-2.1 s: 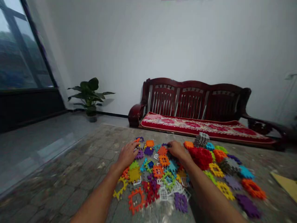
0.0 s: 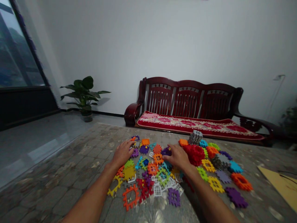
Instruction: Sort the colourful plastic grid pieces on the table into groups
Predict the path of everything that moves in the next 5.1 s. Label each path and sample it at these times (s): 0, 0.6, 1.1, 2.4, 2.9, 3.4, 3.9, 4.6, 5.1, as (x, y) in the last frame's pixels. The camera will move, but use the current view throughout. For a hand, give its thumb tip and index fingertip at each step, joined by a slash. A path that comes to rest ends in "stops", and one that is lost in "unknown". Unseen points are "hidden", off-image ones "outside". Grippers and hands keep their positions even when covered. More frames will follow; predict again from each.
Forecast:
dark purple square frame piece: (166, 151) (166, 155) (166, 152) (166, 155) (165, 156) (181, 142) (231, 145) (229, 153) (227, 154)
right hand: (164, 157)/(168, 146) (169, 162)/(162, 149) (166, 155)/(164, 146) (167, 162)/(163, 149) (167, 163)/(162, 148) (178, 149)/(172, 135) (228, 150)/(223, 141) (231, 158)/(221, 150) (233, 156)/(223, 146)

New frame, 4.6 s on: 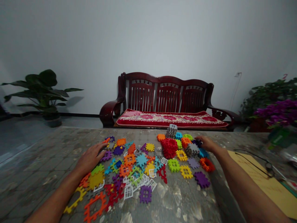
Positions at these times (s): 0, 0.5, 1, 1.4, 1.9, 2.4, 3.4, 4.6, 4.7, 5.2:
lime green square frame piece: (136, 177) (136, 177) (136, 177) (138, 171) (138, 167) (141, 159) (146, 156) (174, 163) stops
left hand: (105, 150)/(107, 145) (105, 150)/(108, 145) (103, 152)/(108, 146) (100, 153)/(107, 147) (100, 154)/(107, 149) stops
right hand: (201, 146)/(194, 140) (202, 144)/(195, 136) (154, 158)/(146, 155) (135, 181)/(135, 161) (139, 174)/(134, 154) (146, 166)/(140, 150) (149, 164)/(146, 147) (179, 170)/(175, 160) (179, 171)/(174, 161) (176, 163)/(174, 159)

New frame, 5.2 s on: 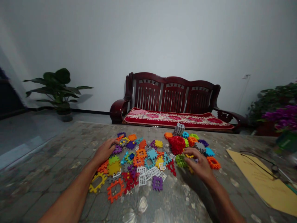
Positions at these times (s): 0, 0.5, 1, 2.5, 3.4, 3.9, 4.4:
purple square grid piece: (117, 149) (117, 149) (117, 149) (113, 150) (127, 147) (132, 152) (131, 150)
left hand: (115, 146)/(119, 145) (116, 146)/(119, 145) (113, 146)/(114, 142) (112, 156)/(114, 154) (125, 154)/(130, 143) (128, 158)/(133, 147) (127, 157)/(132, 148)
right hand: (185, 158)/(183, 155) (148, 186)/(147, 162) (142, 165)/(139, 158) (149, 161)/(143, 157) stops

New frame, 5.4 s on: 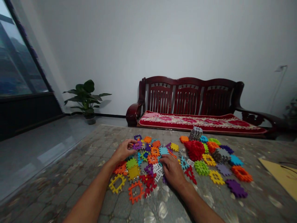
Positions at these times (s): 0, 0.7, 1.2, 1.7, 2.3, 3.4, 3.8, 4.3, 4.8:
purple square grid piece: (138, 146) (137, 155) stops
grey solid square piece: hidden hidden hidden hidden hidden (156, 148) (153, 147) (162, 148) (165, 153)
left hand: (135, 151)/(138, 144) (135, 147)/(139, 144) (141, 150)/(147, 145) (144, 143)/(146, 143) (144, 137)/(145, 137) (159, 142)/(158, 144) (155, 140)/(155, 141) (160, 145)/(159, 146) (165, 151)/(161, 151)
right hand: (165, 164)/(158, 162) (165, 164)/(158, 162) (165, 165)/(158, 162) (165, 165)/(158, 162) (165, 165)/(158, 163) (164, 154)/(163, 151) (166, 155)/(163, 151) (164, 158)/(166, 144) (164, 158)/(163, 146)

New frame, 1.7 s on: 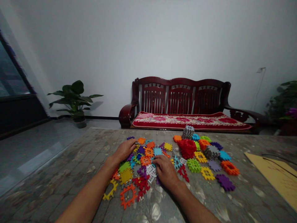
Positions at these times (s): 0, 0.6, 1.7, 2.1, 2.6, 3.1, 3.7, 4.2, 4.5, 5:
grey solid square piece: hidden hidden (148, 150) (145, 149) (155, 149) (157, 154) (160, 152) (198, 139) (215, 148) (214, 149)
left hand: (137, 145)/(139, 145) (137, 139)/(137, 138) (152, 143)/(151, 145) (148, 141)/(148, 142) (153, 146)/(152, 147) (158, 151)/(154, 152) (126, 144)/(128, 144) (123, 150)/(123, 149) stops
right hand: (159, 166)/(151, 164) (158, 165)/(151, 164) (157, 154)/(156, 151) (159, 156)/(156, 152) (157, 158)/(159, 145) (157, 159)/(156, 147) (163, 158)/(159, 144) (195, 145)/(194, 132) (215, 153)/(211, 139) (216, 153)/(209, 139)

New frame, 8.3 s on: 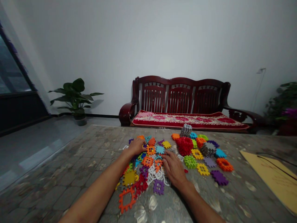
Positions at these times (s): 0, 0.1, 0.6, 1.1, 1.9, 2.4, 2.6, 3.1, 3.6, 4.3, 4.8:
dark purple solid square piece: (144, 146) (144, 146) (147, 142) (155, 151) stops
dark purple square frame piece: (131, 141) (131, 141) (131, 141) (131, 141) (134, 141) (133, 139) (135, 138) (163, 153) (166, 160) (175, 160) (185, 140)
left hand: (145, 150)/(146, 146) (145, 150)/(145, 145) (146, 142)/(144, 142) (139, 148)/(144, 146) (132, 144)/(132, 141) (133, 142)/(132, 138) (136, 138)/(134, 136) (160, 155)/(156, 146) (160, 150)/(159, 148) (126, 143)/(126, 141) (129, 149)/(130, 147)
right hand: (164, 159)/(160, 157) (164, 159)/(160, 158) (165, 160)/(160, 158) (165, 161)/(161, 159) (165, 161)/(161, 159) (165, 162)/(161, 159) (165, 161)/(160, 157) (162, 164)/(160, 148) (163, 164)/(161, 149) (167, 160)/(167, 147) (182, 142)/(184, 132)

